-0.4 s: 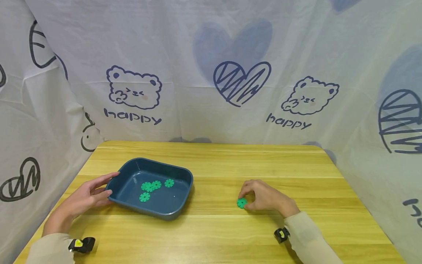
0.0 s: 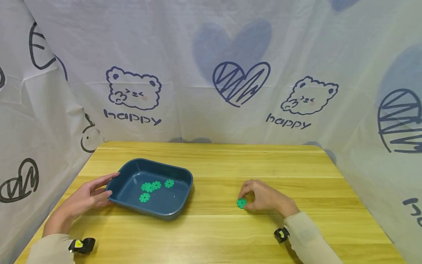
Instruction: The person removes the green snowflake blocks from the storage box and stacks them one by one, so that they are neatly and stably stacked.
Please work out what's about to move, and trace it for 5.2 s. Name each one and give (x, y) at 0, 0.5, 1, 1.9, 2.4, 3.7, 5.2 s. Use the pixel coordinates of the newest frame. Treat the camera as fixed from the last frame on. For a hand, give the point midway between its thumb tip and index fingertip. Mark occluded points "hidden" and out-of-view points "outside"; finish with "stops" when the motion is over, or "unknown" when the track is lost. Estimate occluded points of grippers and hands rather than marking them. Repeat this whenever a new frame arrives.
green snowflake block: (169, 183) (169, 183) (169, 183) (169, 183) (169, 183) (169, 193) (175, 189)
right hand: (238, 202) (237, 202) (235, 197) (181, 180) (167, 184) (167, 191) (175, 187)

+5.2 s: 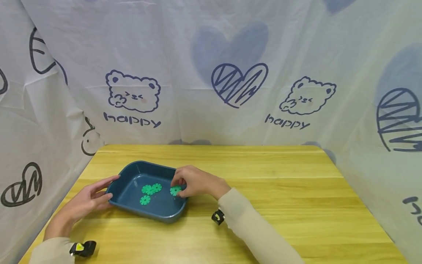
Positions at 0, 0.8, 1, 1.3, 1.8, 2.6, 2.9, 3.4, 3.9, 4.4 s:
green snowflake block: (175, 191) (210, 186) (219, 188) (226, 190) (235, 197) (241, 201) stops
right hand: (175, 189) (208, 185) (216, 186) (222, 189) (230, 195) (237, 200) stops

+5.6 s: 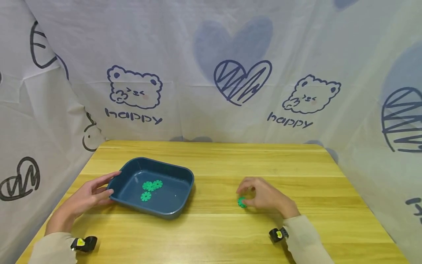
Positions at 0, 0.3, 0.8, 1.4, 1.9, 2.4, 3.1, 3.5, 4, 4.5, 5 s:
green snowflake block: (158, 184) (158, 184) (158, 184) (158, 184) (158, 184) (159, 185) (158, 188) (160, 190) (160, 192) (168, 185) (187, 181)
right hand: (235, 196) (226, 189) (204, 182) (176, 178) (160, 183) (158, 185) (158, 185) (160, 186) (162, 188) (169, 182) (188, 179)

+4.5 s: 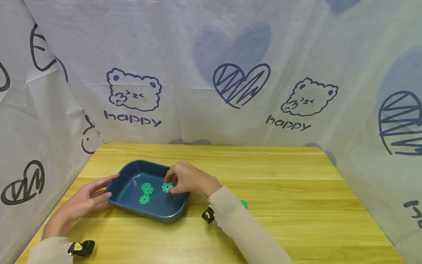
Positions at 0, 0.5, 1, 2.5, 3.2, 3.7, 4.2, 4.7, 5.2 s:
green snowflake block: (167, 188) (187, 183) (203, 184) (238, 196) (242, 201) stops
right hand: (168, 185) (187, 182) (203, 183) (234, 194) (238, 199) stops

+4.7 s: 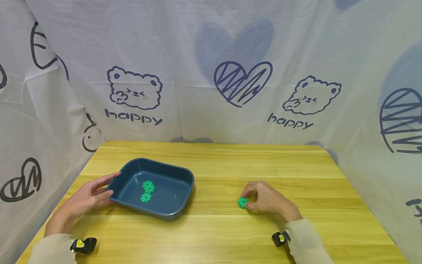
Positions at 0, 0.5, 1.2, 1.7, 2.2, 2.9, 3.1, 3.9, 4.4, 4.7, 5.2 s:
right hand: (239, 200) (239, 200) (239, 200) (234, 192) (211, 180) (178, 178) (170, 180) (156, 187) (153, 187) (153, 189) (155, 191)

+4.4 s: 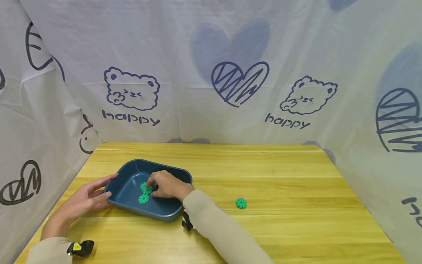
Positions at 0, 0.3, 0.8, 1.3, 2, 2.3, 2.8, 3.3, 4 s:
green snowflake block: (148, 190) (149, 194) (150, 197) (153, 197) (166, 190) (179, 184) (201, 183) (219, 185) (234, 192)
right hand: (151, 188) (151, 190) (153, 192) (154, 192) (168, 187) (181, 182) (201, 182) (218, 184) (231, 191)

